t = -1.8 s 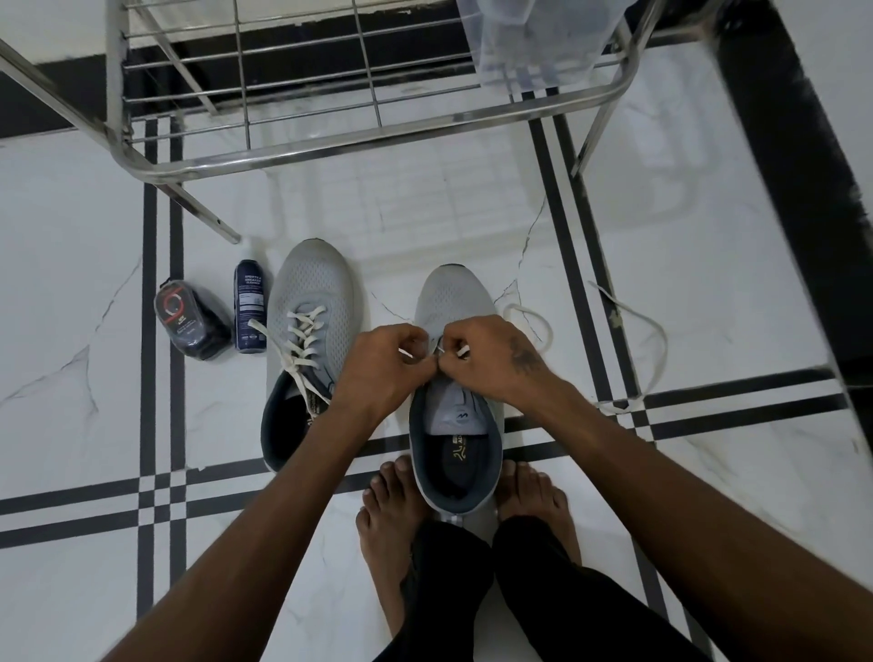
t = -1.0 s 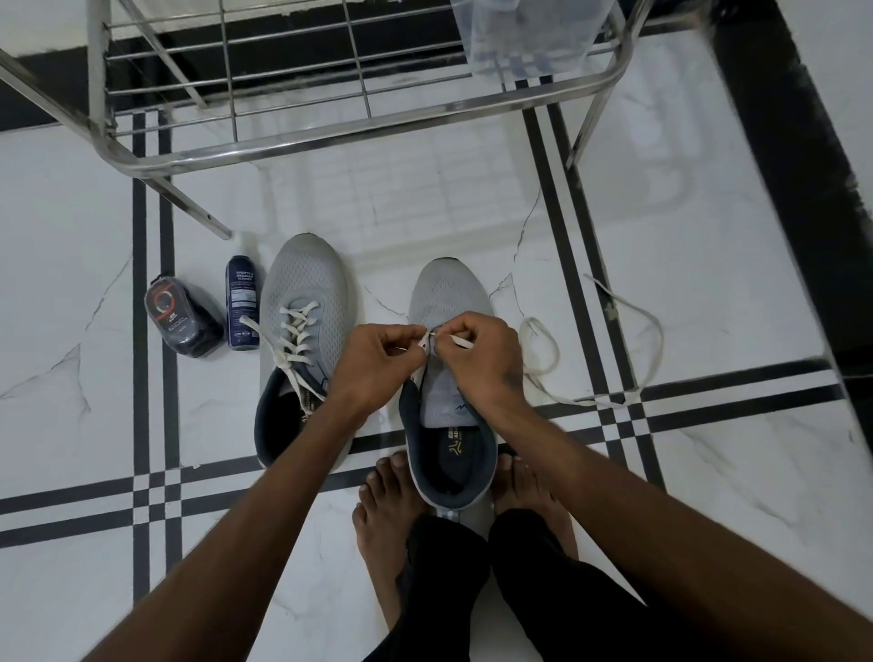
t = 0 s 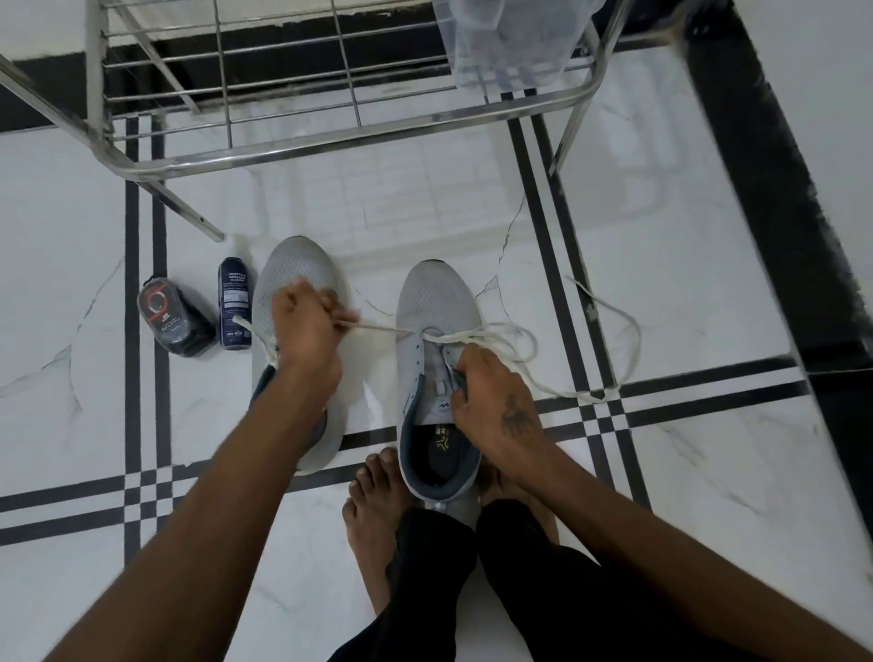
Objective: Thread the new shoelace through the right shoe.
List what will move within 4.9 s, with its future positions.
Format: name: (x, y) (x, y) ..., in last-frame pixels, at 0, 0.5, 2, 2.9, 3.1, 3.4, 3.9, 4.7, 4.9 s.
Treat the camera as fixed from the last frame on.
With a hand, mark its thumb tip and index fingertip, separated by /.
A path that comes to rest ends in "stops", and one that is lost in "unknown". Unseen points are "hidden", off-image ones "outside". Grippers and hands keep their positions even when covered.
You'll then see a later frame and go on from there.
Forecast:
white shoelace: (457, 336) (452, 336) (409, 331) (436, 333) (434, 333) (437, 334) (440, 335) (449, 341) (454, 354)
left hand: (296, 280)/(314, 285) (374, 319)/(379, 277) (288, 302)/(288, 304) (396, 328)/(399, 335) (373, 324)/(382, 332) (380, 313)/(383, 316) (412, 322)/(408, 325) (389, 328)/(387, 330) (384, 321)/(382, 323)
right hand: (457, 386)/(462, 369) (452, 385)/(460, 368) (463, 383)/(471, 368) (483, 330)/(478, 333) (492, 335)/(478, 331) (515, 324)/(507, 344) (519, 282)/(538, 322) (594, 267)/(608, 302) (576, 240)/(603, 284)

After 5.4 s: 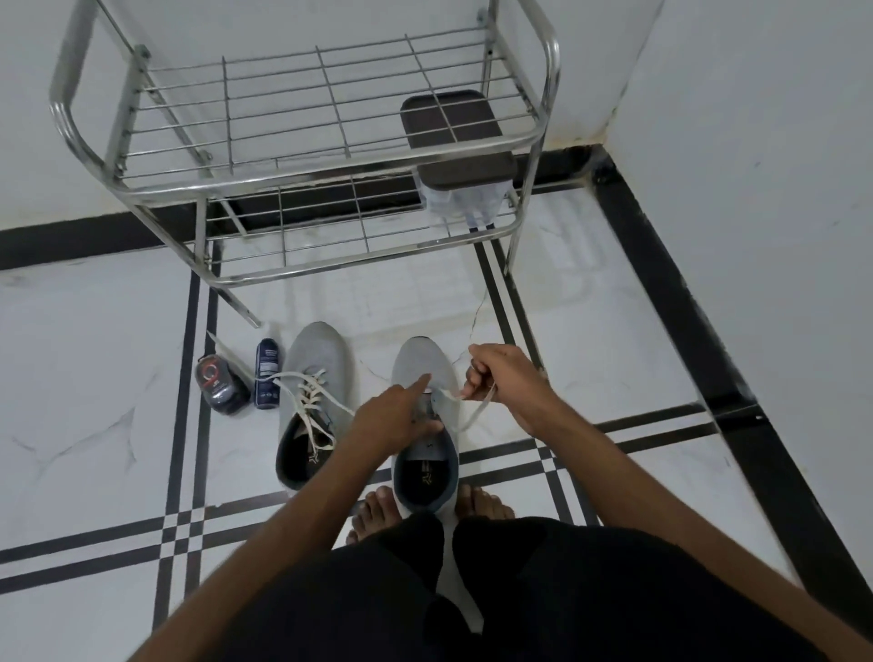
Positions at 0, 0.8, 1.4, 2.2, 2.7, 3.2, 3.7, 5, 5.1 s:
white shoelace: (442, 392) (425, 390) (383, 342) (430, 373) (431, 360) (430, 390) (436, 387) (410, 223) (416, 220)
left hand: (441, 423)/(428, 373) (368, 369)/(366, 367) (329, 230)/(331, 222) (376, 375)/(396, 382) (429, 404)/(423, 378) (427, 408)/(418, 385) (411, 395)/(413, 381) (368, 39)/(362, 28) (378, 3)/outside
right hand: (471, 351)/(480, 372) (469, 315)/(480, 334) (447, 205)/(454, 214) (497, 341)/(473, 342) (438, 387)/(433, 383) (457, 377)/(460, 378) (472, 361)/(474, 370) (396, 30)/(407, 66) (394, 21)/(405, 60)

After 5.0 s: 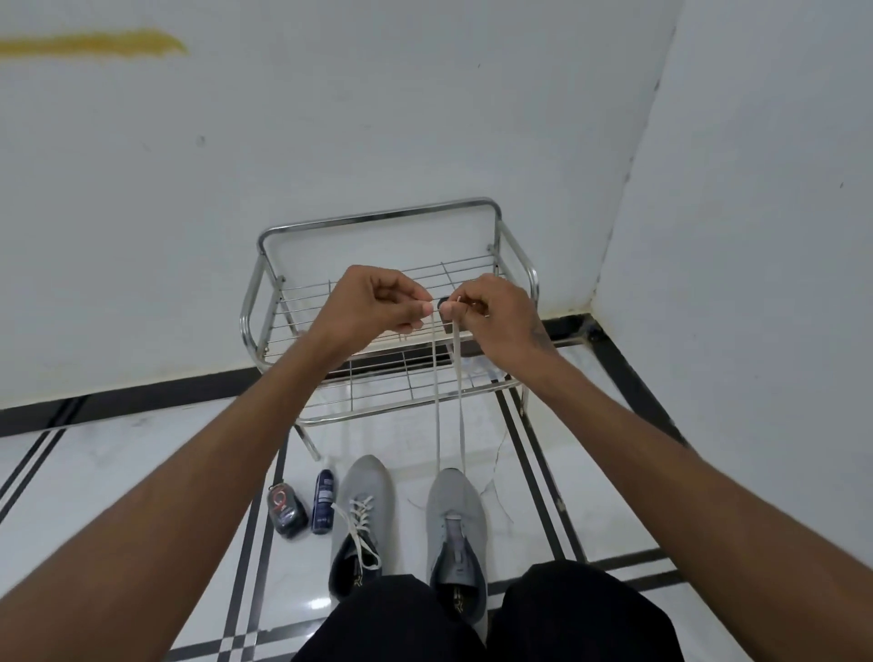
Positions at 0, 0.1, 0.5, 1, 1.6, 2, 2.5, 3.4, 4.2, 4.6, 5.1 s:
white shoelace: (447, 389) (451, 388) (452, 384) (454, 376) (452, 427) (454, 502) (461, 514) (451, 513) (439, 517) (439, 517) (449, 518)
left hand: (430, 313)/(426, 305) (435, 302)/(429, 296) (447, 287)/(437, 249) (445, 258)/(444, 260) (438, 332)/(441, 346) (440, 460)/(441, 471) (454, 514)/(456, 516) (428, 509)/(421, 482) (439, 528)/(435, 515) (438, 523)/(441, 518) (407, 510)/(412, 516)
right hand: (442, 304)/(446, 316) (441, 303)/(445, 315) (451, 295)/(466, 273) (460, 279)/(469, 270) (464, 332)/(464, 324) (475, 487)/(467, 488) (471, 513)/(473, 515) (459, 505)/(452, 504) (449, 523)/(444, 522) (444, 522)/(441, 521) (463, 545)/(470, 541)

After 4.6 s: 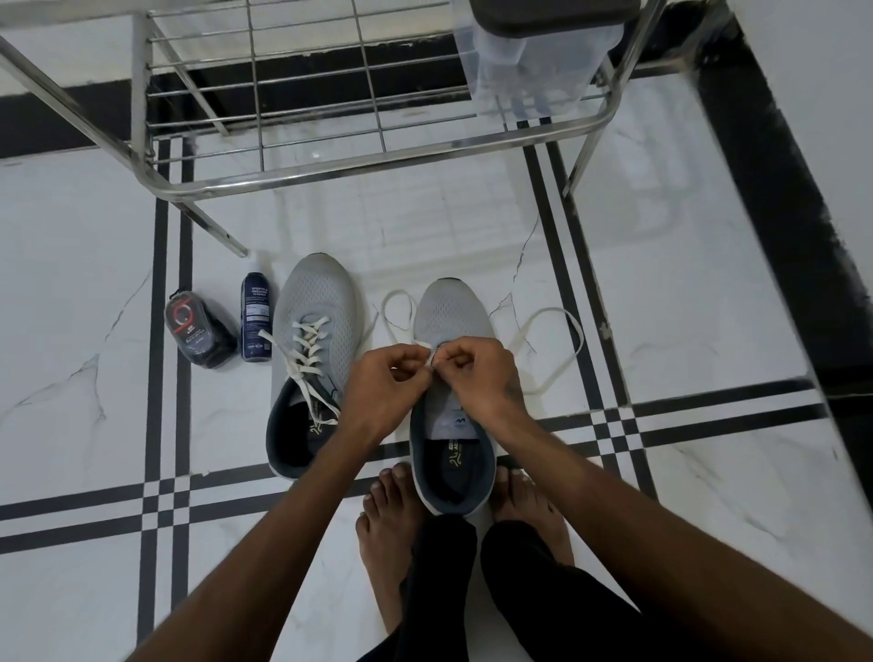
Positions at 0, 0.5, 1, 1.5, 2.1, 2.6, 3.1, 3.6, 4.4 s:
white shoelace: (430, 355) (446, 358) (426, 357) (416, 362) (411, 364) (421, 348) (415, 293) (423, 334) (454, 353)
left hand: (428, 365)/(433, 356) (381, 346)/(389, 354) (355, 343)/(355, 303) (285, 355)/(278, 358) (360, 374)/(352, 372) (406, 319)/(392, 316) (403, 253)/(406, 220) (316, 307)/(343, 285) (446, 357)/(442, 356)
right hand: (438, 361)/(434, 361) (465, 395)/(477, 391) (468, 387)/(481, 391) (481, 377)/(490, 389) (478, 374)/(490, 386) (447, 355)/(432, 349) (394, 327)/(423, 288) (496, 337)/(492, 345) (457, 388)/(463, 376)

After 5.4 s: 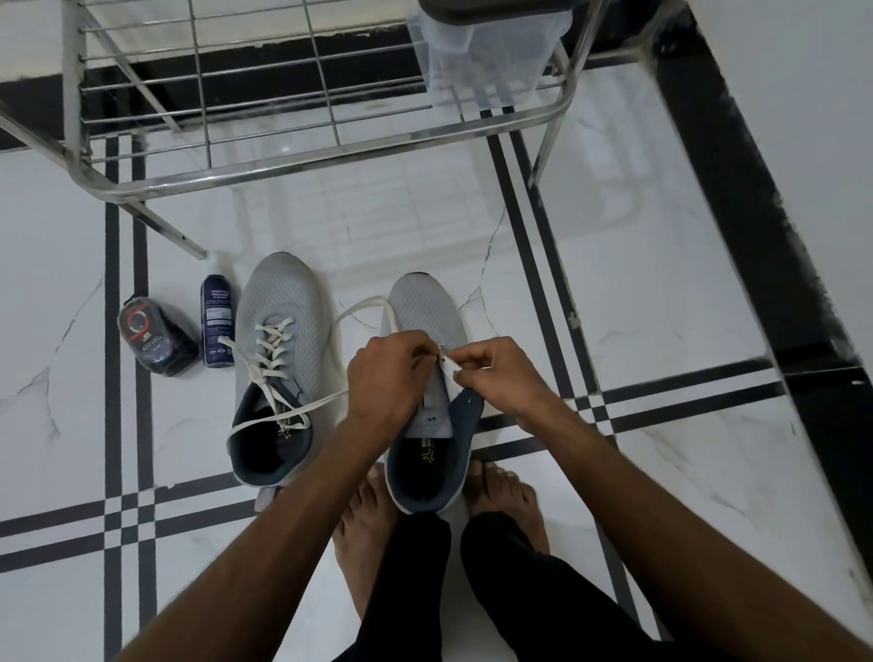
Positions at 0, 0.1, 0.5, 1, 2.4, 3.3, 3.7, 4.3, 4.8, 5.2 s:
white shoelace: (382, 321) (382, 323) (384, 321) (384, 320) (419, 355) (434, 360) (468, 356) (416, 355) (408, 365) (412, 367)
left hand: (430, 354)/(437, 352) (432, 360)/(437, 361) (432, 363)/(431, 362) (435, 352)/(437, 354) (404, 376)/(397, 375) (399, 372)/(397, 370) (464, 367)/(492, 395) (415, 347)/(414, 361) (397, 379)/(395, 367) (385, 382)/(400, 365)
right hand: (459, 375)/(447, 351) (459, 376)/(447, 352) (461, 375)/(447, 351) (458, 352)/(451, 370) (449, 362)/(446, 361) (512, 388)/(517, 410) (481, 279)/(468, 281) (419, 366)/(412, 342) (414, 382)/(415, 378) (412, 374)/(406, 372)

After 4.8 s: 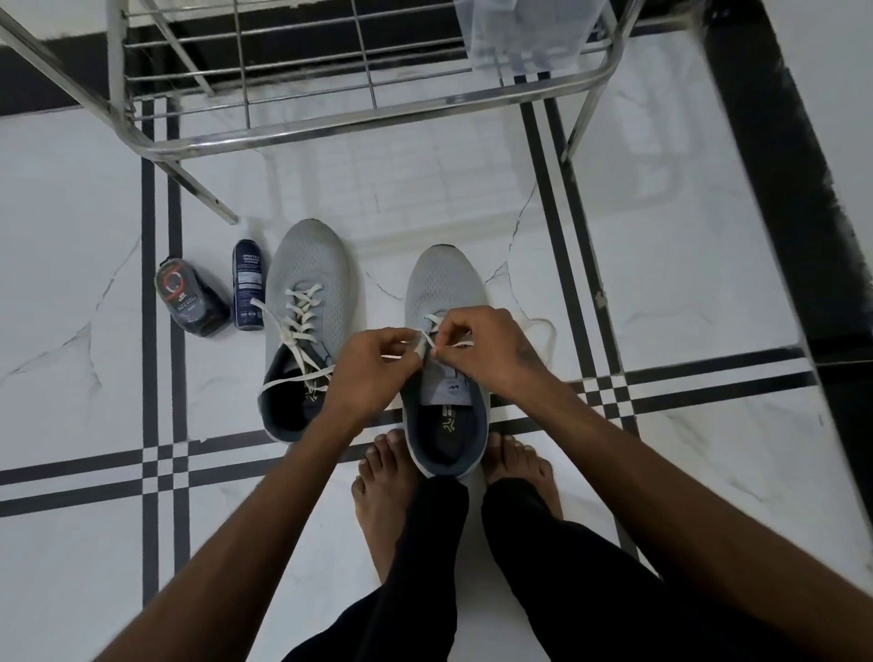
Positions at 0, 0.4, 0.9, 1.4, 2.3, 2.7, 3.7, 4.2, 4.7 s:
white shoelace: (434, 334) (436, 337) (431, 339) (406, 340) (410, 346) (420, 342) (408, 302) (420, 314) (440, 323)
left hand: (422, 348)/(420, 336) (410, 351)/(425, 335) (415, 348)/(422, 346) (270, 321)/(286, 325) (339, 359)/(327, 344) (382, 358)/(380, 358) (391, 251)/(397, 223) (318, 274)/(337, 253) (425, 309)/(428, 309)
right hand: (439, 352)/(440, 348) (436, 344)/(430, 342) (431, 344)/(425, 342) (467, 343)/(471, 344) (466, 341)/(473, 341) (469, 342)/(475, 341) (420, 321)/(414, 331) (478, 318)/(473, 318) (462, 296)/(471, 308)

